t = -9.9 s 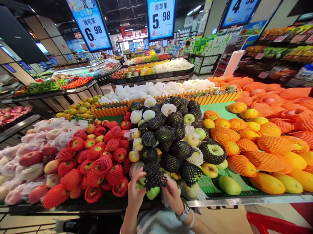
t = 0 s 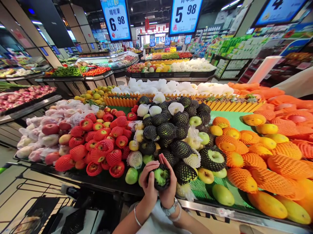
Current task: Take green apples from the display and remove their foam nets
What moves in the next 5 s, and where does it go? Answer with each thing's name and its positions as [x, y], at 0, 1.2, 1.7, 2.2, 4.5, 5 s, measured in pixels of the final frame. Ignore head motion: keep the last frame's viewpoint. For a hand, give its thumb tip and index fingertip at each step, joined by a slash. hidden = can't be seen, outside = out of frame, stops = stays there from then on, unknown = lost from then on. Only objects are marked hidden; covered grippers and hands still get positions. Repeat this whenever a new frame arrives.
black foam net: [161, 177] [154, 169] [155, 168] [150, 163] [153, 169] [154, 169]
green apple: [161, 177] [154, 169] [155, 168] [151, 164] [153, 169] [154, 169]
left hand: [151, 171]/[159, 169] [150, 165]/[150, 158] [146, 165]/[151, 162] [139, 158]/[149, 156] [150, 160]/[152, 158] [150, 160]/[151, 156]
right hand: [174, 174]/[162, 160] [167, 164]/[161, 151] [156, 184]/[153, 171] [147, 178]/[150, 159] [160, 174]/[151, 168] [162, 175]/[152, 167]

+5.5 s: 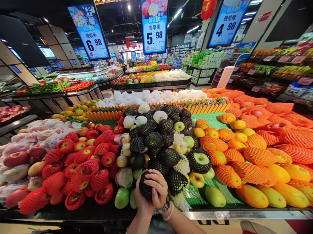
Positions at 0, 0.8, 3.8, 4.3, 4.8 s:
black foam net: [147, 185] [150, 179] hidden hidden outside
green apple: [147, 185] [150, 179] hidden hidden hidden
right hand: [154, 190]/[144, 183] [147, 195]/[154, 165] unknown

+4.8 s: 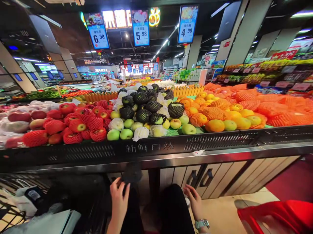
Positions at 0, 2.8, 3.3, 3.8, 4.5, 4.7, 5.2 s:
black foam net: [132, 174] hidden [154, 176] [151, 171] [158, 172] [158, 166] [161, 166]
green apple: hidden [173, 162] [159, 173] [155, 168] [161, 171] [161, 165] [163, 165]
right hand: [183, 184]/[181, 183] [180, 160]/[173, 156] [162, 168]/[154, 161] [160, 168]/[164, 173] [175, 165]/[173, 163] [169, 165]/[163, 160] [168, 170]/[168, 160]

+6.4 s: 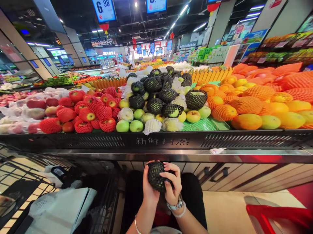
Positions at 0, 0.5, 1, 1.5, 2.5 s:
black foam net: [157, 176] [166, 175] [156, 164] [157, 172] [161, 173]
green apple: [157, 176] [166, 174] [156, 164] [157, 172] [161, 173]
left hand: [148, 166]/[152, 164] [155, 171]/[161, 164] [146, 158]/[148, 156] [150, 163]/[154, 162] [158, 166]/[162, 163]
right hand: [168, 181]/[161, 175] [180, 176]/[175, 171] [167, 169]/[161, 161] [163, 176]/[155, 169] [167, 162]/[159, 160]

